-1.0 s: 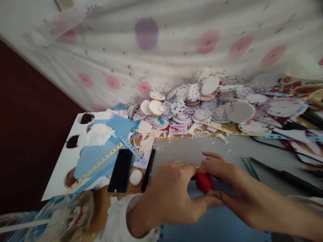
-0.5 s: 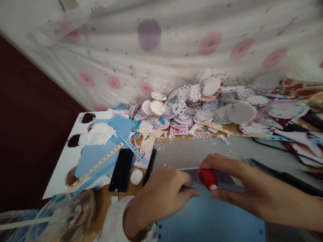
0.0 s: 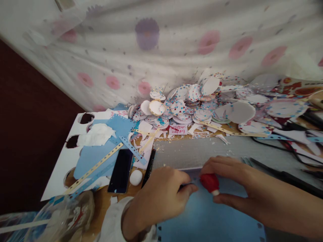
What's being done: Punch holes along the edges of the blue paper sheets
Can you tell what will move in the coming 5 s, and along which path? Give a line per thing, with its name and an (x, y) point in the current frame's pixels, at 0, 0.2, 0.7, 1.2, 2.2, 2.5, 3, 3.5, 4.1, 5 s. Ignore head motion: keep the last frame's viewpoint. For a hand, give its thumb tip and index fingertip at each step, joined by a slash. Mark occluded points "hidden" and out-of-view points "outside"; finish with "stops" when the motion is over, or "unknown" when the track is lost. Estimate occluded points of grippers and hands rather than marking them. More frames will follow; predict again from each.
red craft paper punch: (210, 183) (209, 179) (209, 181) (209, 190) (212, 190) (209, 187) (207, 188) (208, 197) (205, 195) (209, 194)
blue paper sheet with punched edges: (210, 219) (210, 219) (209, 219) (206, 222) (205, 222) (204, 222) (207, 228) outside (216, 241) (205, 237)
left hand: (197, 188)/(189, 200) (196, 189)/(189, 202) (196, 187)/(192, 197) (198, 193)/(193, 204) (199, 190)/(197, 203) (198, 190)/(193, 205) (216, 224)/(195, 186) (229, 236)/(204, 202) (214, 229)/(201, 202) (233, 229)/(206, 193)
right hand: (212, 193)/(208, 189) (211, 191)/(206, 185) (211, 192)/(207, 188) (212, 206)/(208, 198) (212, 213)/(211, 199) (213, 198)/(212, 198) (211, 196)/(214, 201) (214, 206)/(211, 208) (208, 206)/(208, 205) (217, 207)/(213, 207)

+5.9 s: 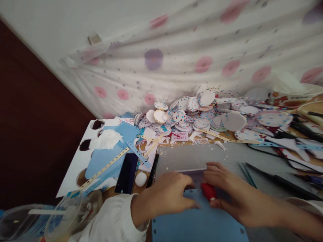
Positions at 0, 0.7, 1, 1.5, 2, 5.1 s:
red craft paper punch: (208, 192) (203, 189) (207, 192) (207, 186) (210, 184) (193, 179)
blue paper sheet with punched edges: (199, 220) (195, 225) (193, 222) (189, 223) (184, 226) (185, 200)
left hand: (205, 214)/(196, 196) (214, 213)/(200, 188) (198, 205)/(198, 189) (194, 210)/(193, 205) (187, 208)/(187, 215) (200, 189)/(201, 170)
right hand: (211, 200)/(212, 201) (206, 199)/(198, 192) (210, 203)/(206, 197) (205, 195)/(200, 186) (209, 193)/(204, 182) unknown

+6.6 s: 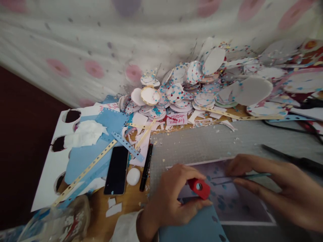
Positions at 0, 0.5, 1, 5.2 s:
red craft paper punch: (199, 188) (198, 190) (202, 189) outside
blue paper sheet with punched edges: (193, 229) (193, 229) (192, 229) outside
teal tweezers: (245, 177) (255, 159) (254, 197) hidden
left hand: (217, 208)/(207, 180) (222, 217)/(205, 186) (222, 213)/(208, 179) unknown
right hand: (237, 178)/(238, 177) (241, 160)/(242, 162) (250, 201)/(248, 198) unknown

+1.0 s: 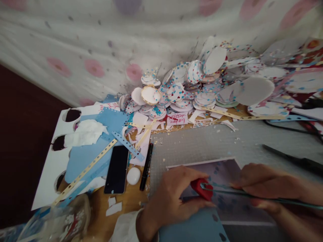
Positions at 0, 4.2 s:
red craft paper punch: (203, 189) outside
blue paper sheet with punched edges: (193, 229) outside

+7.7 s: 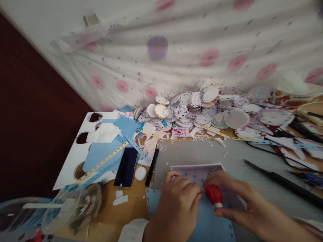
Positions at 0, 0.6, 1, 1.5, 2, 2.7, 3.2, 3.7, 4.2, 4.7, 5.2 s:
red craft paper punch: (214, 196) (205, 187) (207, 186) (210, 182) (216, 186) (214, 188) (212, 189) (210, 184) (209, 181) (214, 182) (219, 182)
blue paper sheet with punched edges: (197, 219) (191, 224) (198, 221) (200, 215) (195, 218) (191, 215) (191, 216) (193, 218) (195, 216) stops
left hand: (197, 190)/(204, 202) (226, 222)/(205, 182) (222, 211)/(204, 189) (214, 200)/(204, 189) (205, 194)/(196, 200) (199, 198)/(191, 203) (199, 192)/(193, 199) (227, 207)/(203, 183) (223, 199)/(202, 181) (206, 196)/(195, 196) (207, 201)/(190, 199)
right hand: (210, 208)/(207, 197) (202, 192)/(205, 193) (207, 191)/(208, 192) (206, 191)/(206, 188) (213, 194)/(208, 185) (213, 198)/(206, 188) (210, 196)/(209, 193) (213, 190)/(208, 188) (214, 188)/(206, 186) (214, 192)/(207, 178) (221, 185)/(212, 179)

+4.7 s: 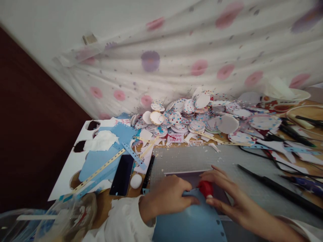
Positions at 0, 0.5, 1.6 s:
red craft paper punch: (206, 189) (209, 189) (210, 201)
left hand: (199, 204)/(189, 204) (199, 209)/(182, 207) (205, 211)/(206, 198)
right hand: (205, 199)/(199, 185) (210, 193)/(203, 186) (211, 209)/(209, 206)

